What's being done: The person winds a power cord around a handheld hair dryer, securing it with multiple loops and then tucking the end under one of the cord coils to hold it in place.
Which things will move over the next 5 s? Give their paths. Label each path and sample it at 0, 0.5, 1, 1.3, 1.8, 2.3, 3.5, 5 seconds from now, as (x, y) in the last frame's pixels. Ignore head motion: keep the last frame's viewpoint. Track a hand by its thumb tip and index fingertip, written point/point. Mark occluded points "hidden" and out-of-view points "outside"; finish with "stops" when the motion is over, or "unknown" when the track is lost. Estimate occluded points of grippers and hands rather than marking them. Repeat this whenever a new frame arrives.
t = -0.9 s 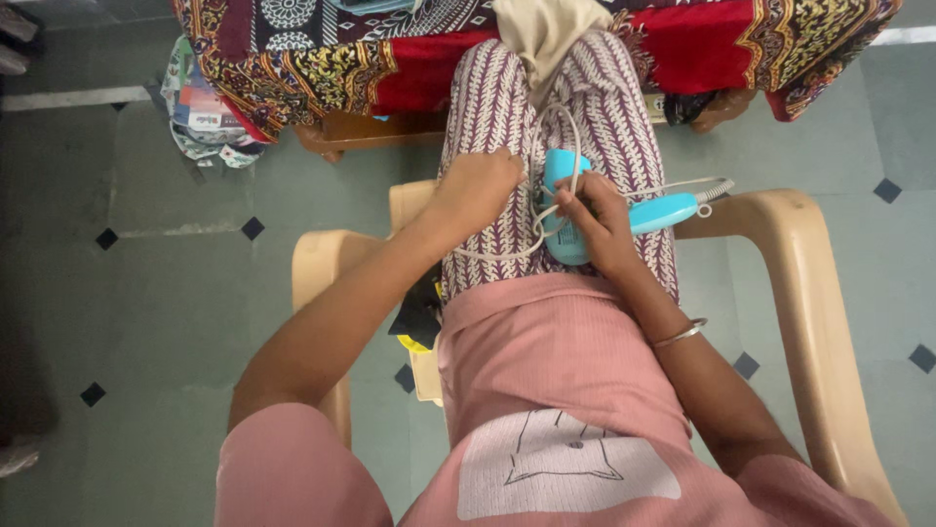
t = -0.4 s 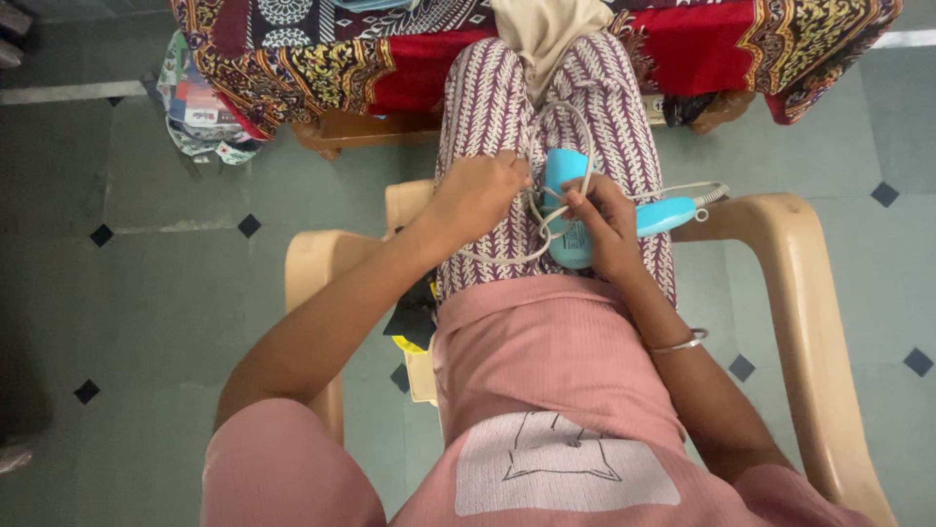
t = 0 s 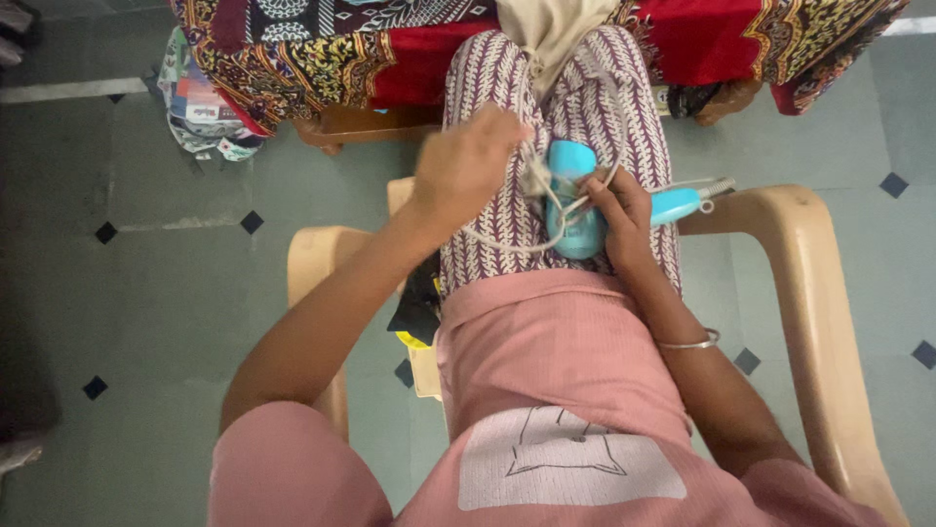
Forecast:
white power cord with plug: (547, 190) (546, 183) (550, 172) (548, 165) (548, 165) (547, 147) (530, 152) (514, 147)
left hand: (518, 135)/(510, 137) (424, 37)/(439, 59) (491, 122)/(494, 134) (487, 120)/(488, 134) (436, 59)/(450, 81) (477, 96)/(485, 114) (499, 110)/(518, 117) (432, 50)/(451, 50)
right hand: (596, 184)/(587, 183) (588, 175)/(578, 180) (585, 173)/(583, 169) (600, 163)/(582, 166) (598, 186)/(588, 150) (593, 181)/(582, 154) (575, 188)/(567, 167) (576, 187)/(568, 165)

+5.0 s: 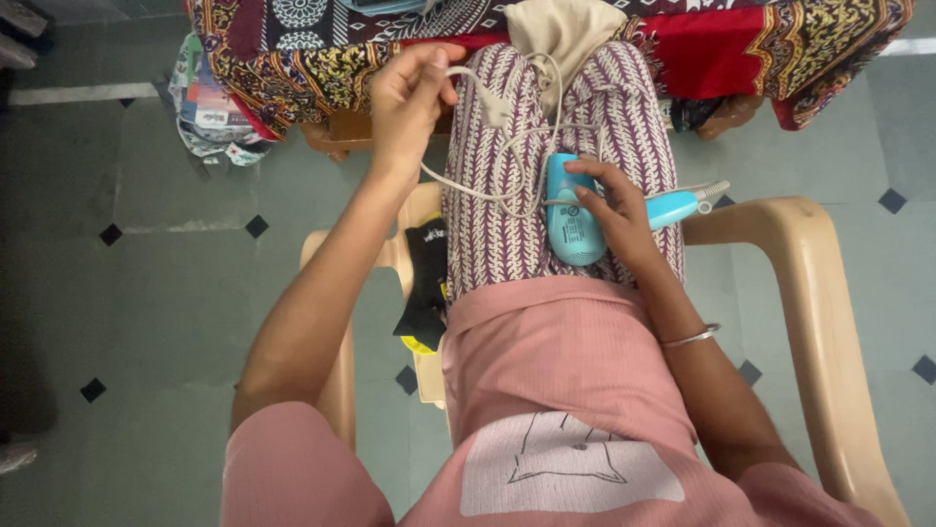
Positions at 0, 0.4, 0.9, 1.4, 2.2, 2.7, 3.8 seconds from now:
white power cord with plug: (519, 152) (526, 163) (523, 166) (526, 150) (534, 152) (545, 155) (550, 140)
left hand: (441, 57)/(459, 57) (493, 110)/(500, 100) (489, 163)/(482, 136) (492, 144)/(477, 149) (511, 188)/(498, 194) (519, 153)/(522, 156) (511, 165)/(533, 123)
right hand: (579, 193)/(572, 171) (579, 195)/(571, 173) (578, 196)/(572, 170) (590, 182)/(586, 143) (589, 205)/(571, 186) (597, 221)/(576, 225) (600, 217)/(581, 223)

